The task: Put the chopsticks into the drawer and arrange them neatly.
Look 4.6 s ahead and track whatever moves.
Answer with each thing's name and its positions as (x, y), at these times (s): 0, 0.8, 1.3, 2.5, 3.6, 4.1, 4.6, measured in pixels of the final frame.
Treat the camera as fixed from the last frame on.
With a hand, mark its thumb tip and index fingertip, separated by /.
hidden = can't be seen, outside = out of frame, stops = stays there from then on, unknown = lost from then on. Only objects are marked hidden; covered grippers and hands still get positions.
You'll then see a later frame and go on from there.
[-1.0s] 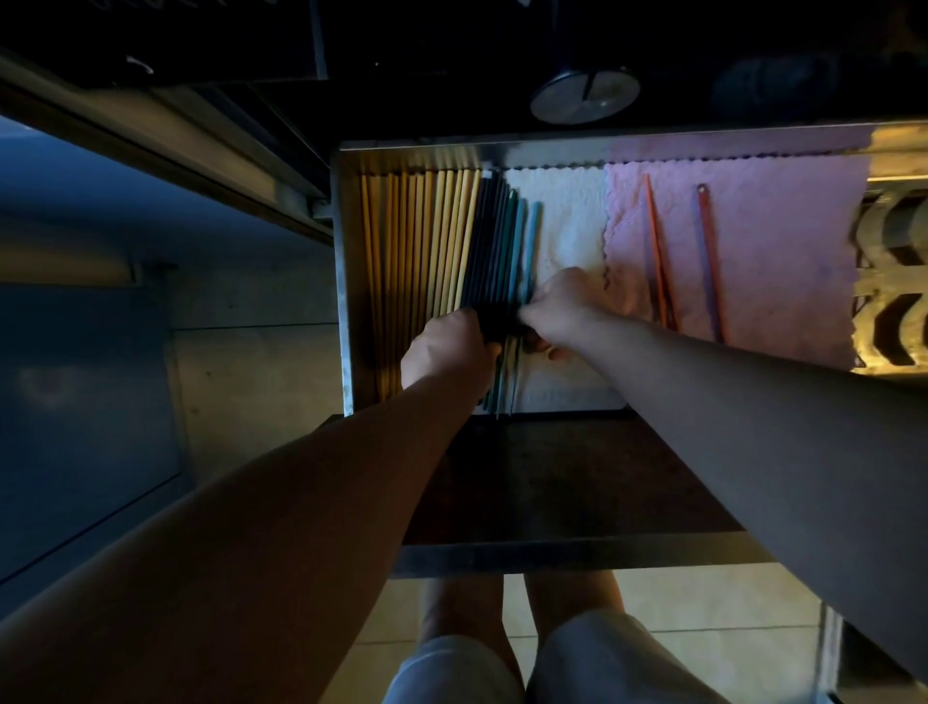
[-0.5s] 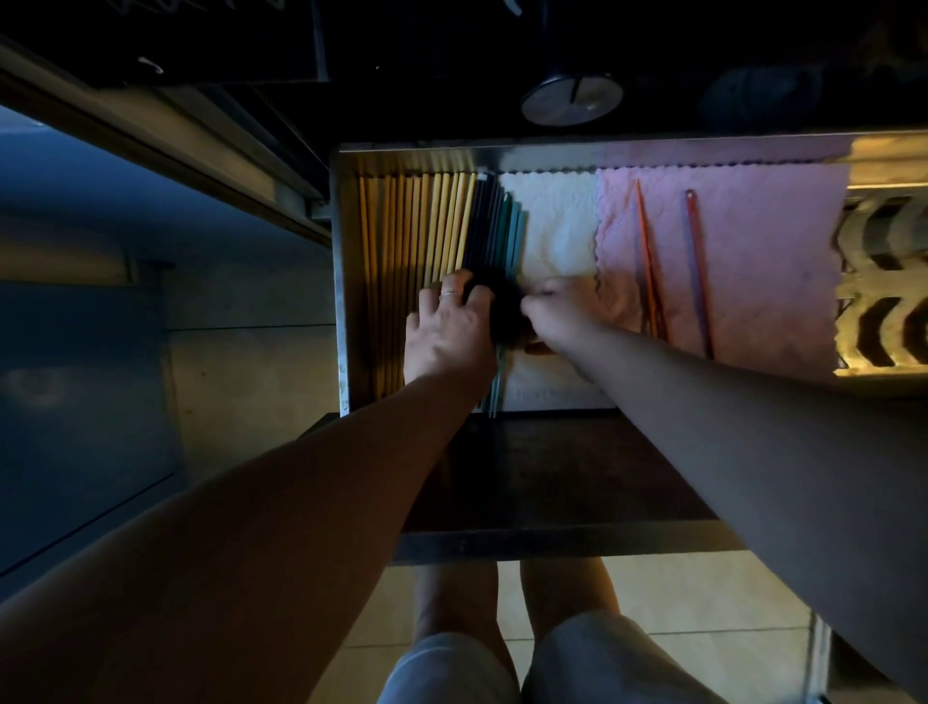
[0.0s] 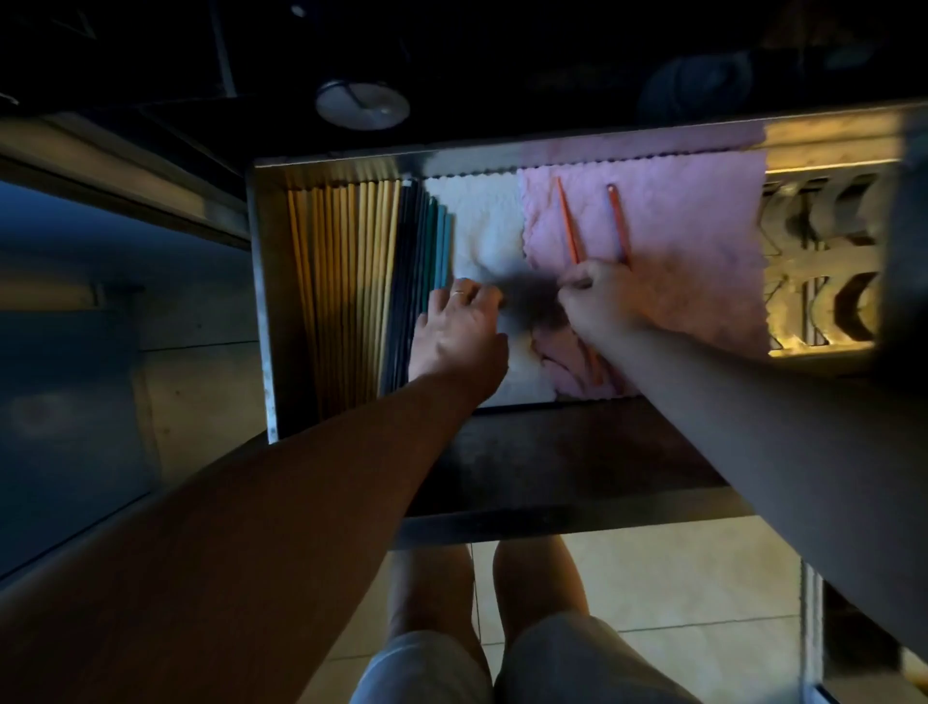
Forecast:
red chopstick: (579, 280) (586, 287) (545, 291) (404, 296) (452, 300) stops
red chopstick: (583, 280) (583, 280) (615, 283) (451, 302) stops
red chopstick: (628, 279) (632, 284) (603, 290) (456, 306) (463, 300) (454, 304) (461, 306)
left hand: (502, 329)/(496, 296) (605, 309)/(576, 307) (558, 319)/(548, 324) (409, 326)/(400, 315) (463, 337)/(445, 334) (417, 346)/(402, 270) (497, 394)/(459, 352)
right hand: (563, 291)/(550, 283) (624, 294)/(641, 288) (607, 301)/(623, 299) (442, 319)/(457, 323) (484, 328)/(481, 332) (464, 314)/(443, 305) (542, 380)/(542, 363)

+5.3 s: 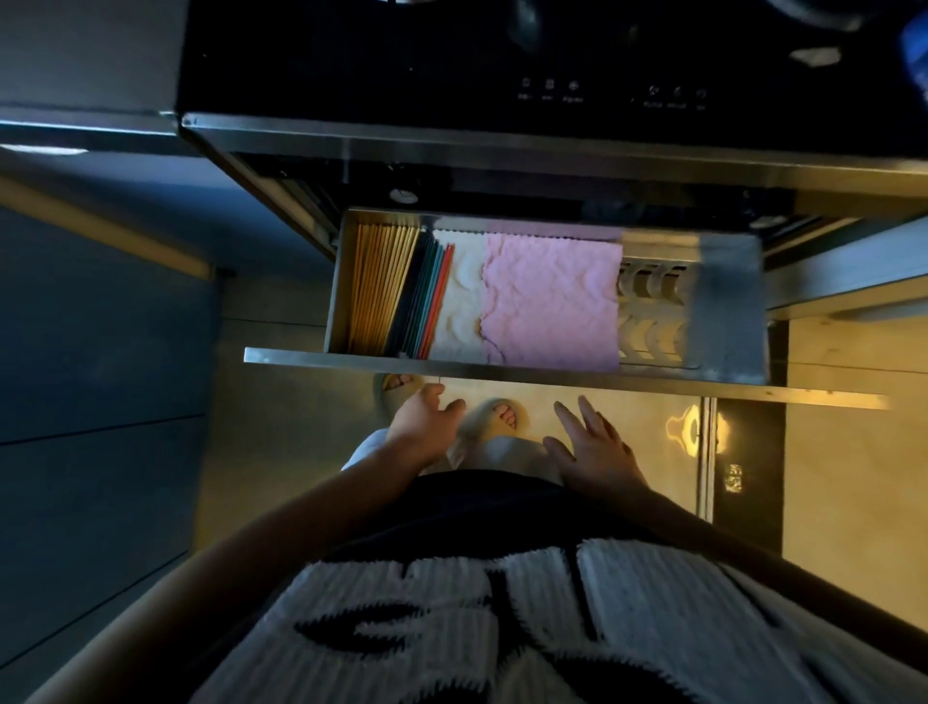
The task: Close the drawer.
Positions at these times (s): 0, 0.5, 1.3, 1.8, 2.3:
stainless steel drawer: (551, 308) (550, 310) (555, 262) (553, 246) (551, 223)
left hand: (460, 397)/(442, 381) (413, 323)/(473, 358) (429, 187)/(482, 226) (436, 171)/(472, 210) (443, 159)/(466, 195)
right hand: (544, 437)/(558, 402) (633, 342)/(569, 378) (646, 202)/(588, 236) (636, 181)/(590, 227) (635, 181)/(578, 200)

